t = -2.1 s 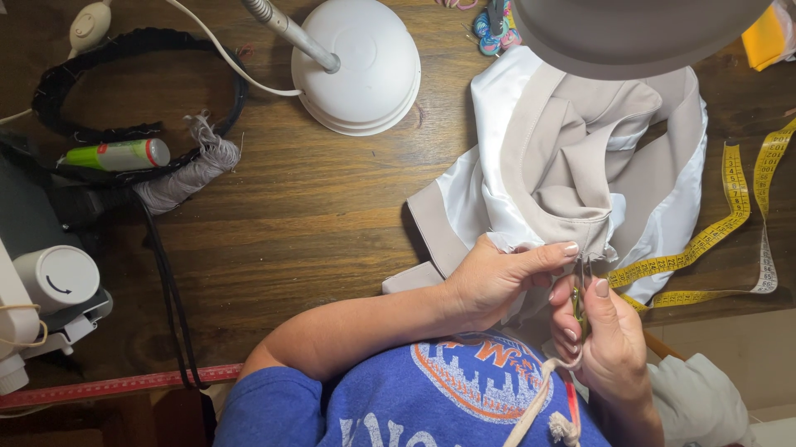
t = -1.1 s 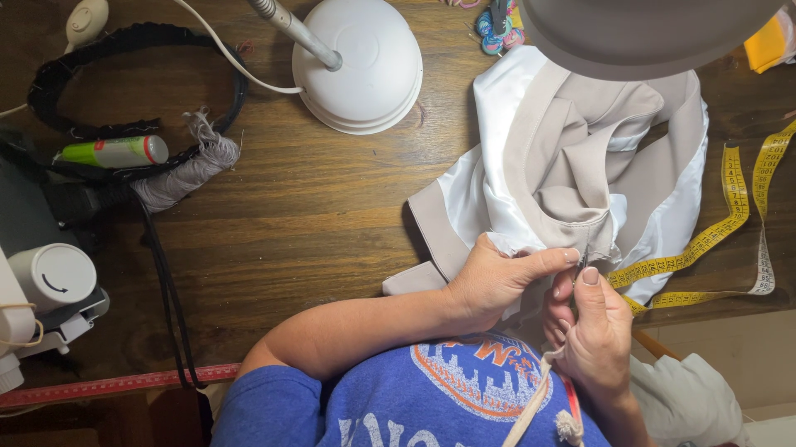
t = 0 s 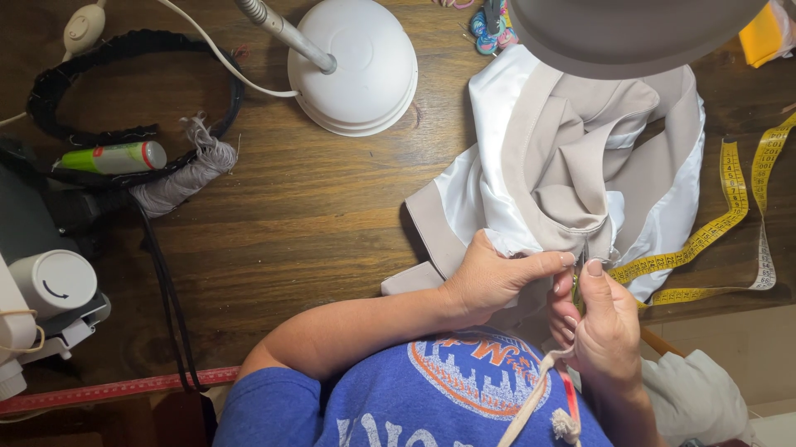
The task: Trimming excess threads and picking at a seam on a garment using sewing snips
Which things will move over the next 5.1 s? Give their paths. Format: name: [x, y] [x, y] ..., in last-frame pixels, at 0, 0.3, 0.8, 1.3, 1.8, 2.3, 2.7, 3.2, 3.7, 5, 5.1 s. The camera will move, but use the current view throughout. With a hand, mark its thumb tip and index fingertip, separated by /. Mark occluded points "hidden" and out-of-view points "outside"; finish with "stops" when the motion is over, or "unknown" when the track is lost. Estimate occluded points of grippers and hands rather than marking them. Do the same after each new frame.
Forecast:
yellow-green sewing snips: [578, 287] [579, 285] [579, 285] [578, 283] [578, 283] [577, 282] [655, 311] [625, 261] [630, 247] [604, 266] [607, 276]
left hand: [576, 253]/[557, 288] [575, 253]/[560, 289] [576, 256]/[558, 288] [575, 255]/[557, 288] [573, 257]/[558, 288] [567, 256]/[554, 272] [553, 257]/[551, 264] [580, 260]/[577, 196] [553, 224]/[560, 220] [555, 226]/[566, 224] [558, 230]/[568, 232]
right hand: [593, 260]/[561, 291] [596, 259]/[562, 290] [598, 260]/[561, 287] [595, 260]/[559, 289] [596, 259]/[561, 291] [593, 260]/[564, 291] [575, 282]/[632, 276] [590, 230]/[589, 224] [599, 213]/[593, 220] [581, 225]/[579, 231] [591, 231]/[582, 242]

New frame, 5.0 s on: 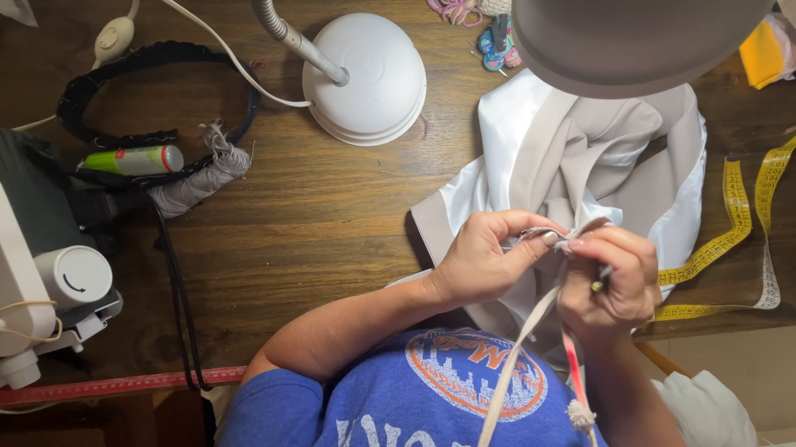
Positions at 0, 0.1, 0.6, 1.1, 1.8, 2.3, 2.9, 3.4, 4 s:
yellow-green sewing snips: [602, 278] [605, 288] [614, 296] [599, 321] [584, 303] [569, 297] [563, 293] [577, 296] [580, 306]
left hand: [555, 237]/[566, 236] [558, 242]/[568, 244] [571, 268]/[575, 253] [534, 272]/[565, 251] [539, 270]/[563, 248] [532, 270]/[558, 247] [563, 265]/[554, 249] [540, 269]/[570, 252] [531, 273]/[569, 248]
right hand: [580, 237]/[578, 243] [589, 243]/[581, 253] [591, 258]/[591, 261] [619, 305]/[558, 295] [604, 280]/[548, 293] [578, 275]/[547, 301] [569, 270]/[554, 308] [584, 277]/[562, 317] [599, 283]/[558, 317]

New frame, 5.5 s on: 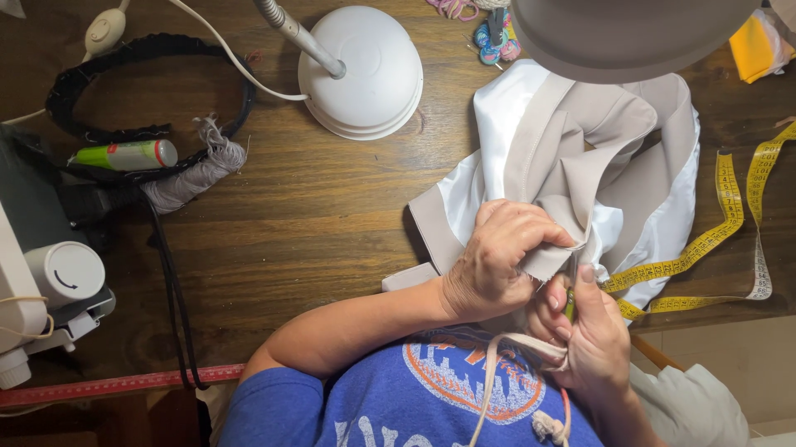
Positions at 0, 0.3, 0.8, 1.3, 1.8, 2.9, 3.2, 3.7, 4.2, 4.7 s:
yellow-green sewing snips: [570, 293] [632, 289] [621, 264] [604, 262] [613, 247] [589, 252] [607, 251] [566, 265] [562, 261] [560, 275]
left hand: [556, 269]/[566, 244] [553, 254]/[579, 240] [552, 228]/[558, 238] [566, 245]/[558, 240] [553, 234]/[545, 255] [544, 227]/[547, 237] [539, 215]/[514, 242] [541, 215]/[508, 241] [544, 212]/[545, 228] [540, 218]/[546, 235]
right hand: [585, 264]/[556, 305] [573, 261]/[607, 245] [585, 237]/[581, 242] [572, 236]/[572, 232] [578, 231]/[572, 231] [556, 234]/[563, 220] [587, 255]/[586, 228] [557, 271]/[542, 265] [550, 262]/[532, 267] [571, 261]/[535, 270]

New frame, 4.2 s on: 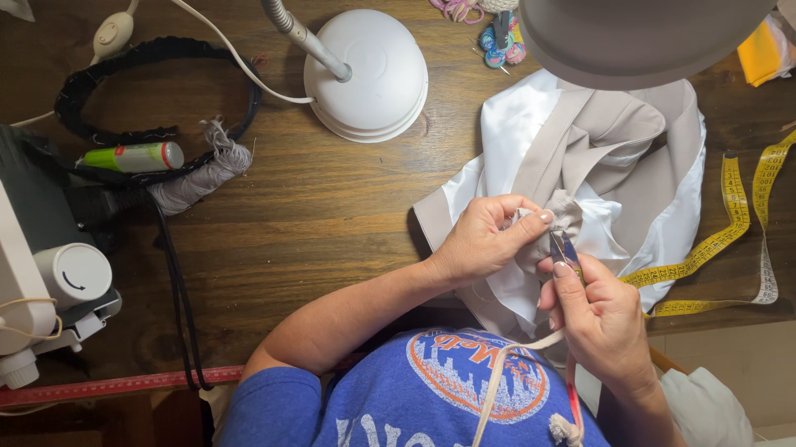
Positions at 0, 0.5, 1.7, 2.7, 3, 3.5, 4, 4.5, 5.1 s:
yellow-green sewing snips: [568, 264] [566, 279] [603, 256] [601, 254] [600, 251] [611, 242] [628, 244] [583, 278] [584, 282]
left hand: [552, 216]/[551, 232] [546, 221]/[553, 238] [551, 218]/[561, 231] [551, 227]/[563, 231] [550, 226]/[562, 233] [547, 226]/[549, 225] [551, 243]/[567, 215] [547, 250]/[566, 223] [545, 256]/[566, 238]
right hand: [557, 266]/[539, 270] [577, 264]/[541, 274] [568, 244]/[566, 251] [569, 246]/[575, 240] [570, 247]/[575, 237] [580, 236]/[586, 228] [610, 241]/[601, 226] [587, 268]/[561, 289] [568, 266]/[569, 298]

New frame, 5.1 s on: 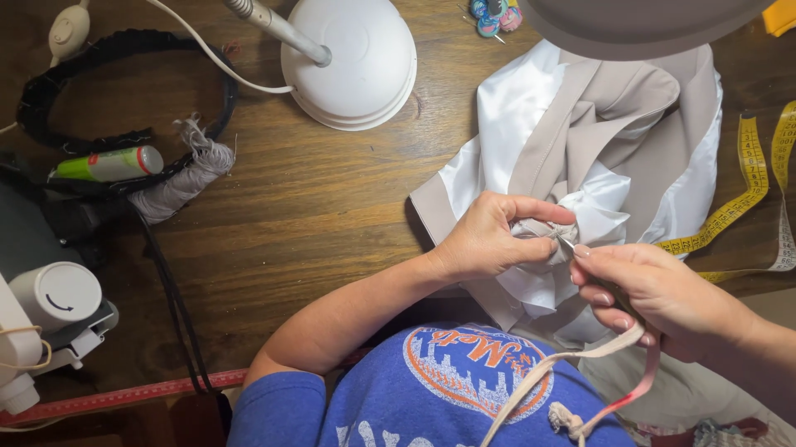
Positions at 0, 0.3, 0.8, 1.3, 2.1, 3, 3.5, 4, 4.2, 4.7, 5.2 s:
left hand: [551, 243]/[573, 223] [556, 244]/[577, 220] [563, 244]/[580, 219] [564, 243]/[580, 217] [564, 248]/[584, 221] [559, 239]/[583, 218] [549, 236]/[582, 219] [553, 235]/[584, 221] [560, 239]/[584, 221] [555, 238]/[583, 228] [555, 249]/[583, 236]
right hand: [576, 252]/[578, 285] [576, 253]/[583, 288] [577, 256]/[579, 293] [585, 253]/[557, 277] [581, 255]/[588, 301] [590, 250]/[570, 290] [590, 255]/[579, 297] [588, 251]/[579, 292] [594, 251]/[574, 294] [586, 256]/[578, 301] [581, 262]/[578, 308]

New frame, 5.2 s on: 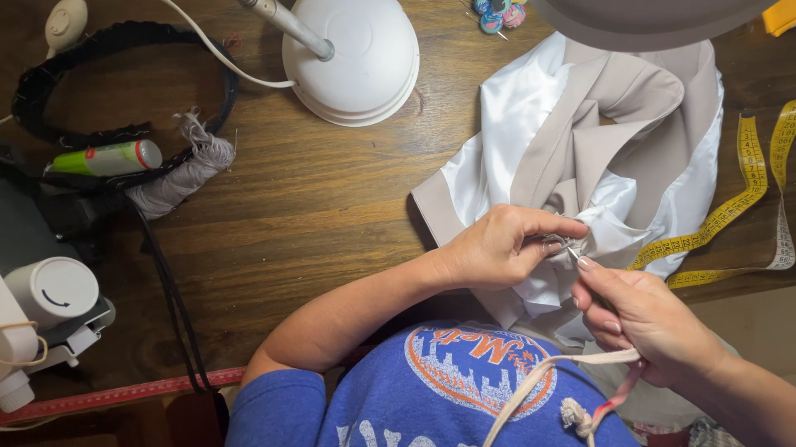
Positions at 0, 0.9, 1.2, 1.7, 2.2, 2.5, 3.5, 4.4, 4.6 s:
yellow-green sewing snips: [591, 277] [589, 279] [595, 280] [592, 274] [585, 268] [587, 274] [589, 273] [632, 221] [632, 238]
left hand: [557, 246]/[585, 233] [553, 247]/[583, 214] [564, 244]/[581, 225] [557, 239]/[569, 220] [555, 242]/[548, 212] [556, 247]/[549, 218] [565, 260]/[554, 225] [565, 230]/[567, 210] [565, 229]/[564, 214]
right hand: [583, 260]/[580, 305] [582, 259]/[581, 308] [595, 249]/[573, 295] [596, 246]/[566, 291] [578, 244]/[572, 293] [578, 250]/[577, 301] [581, 247]/[579, 302] [596, 218]/[592, 224] [584, 238]/[587, 239]

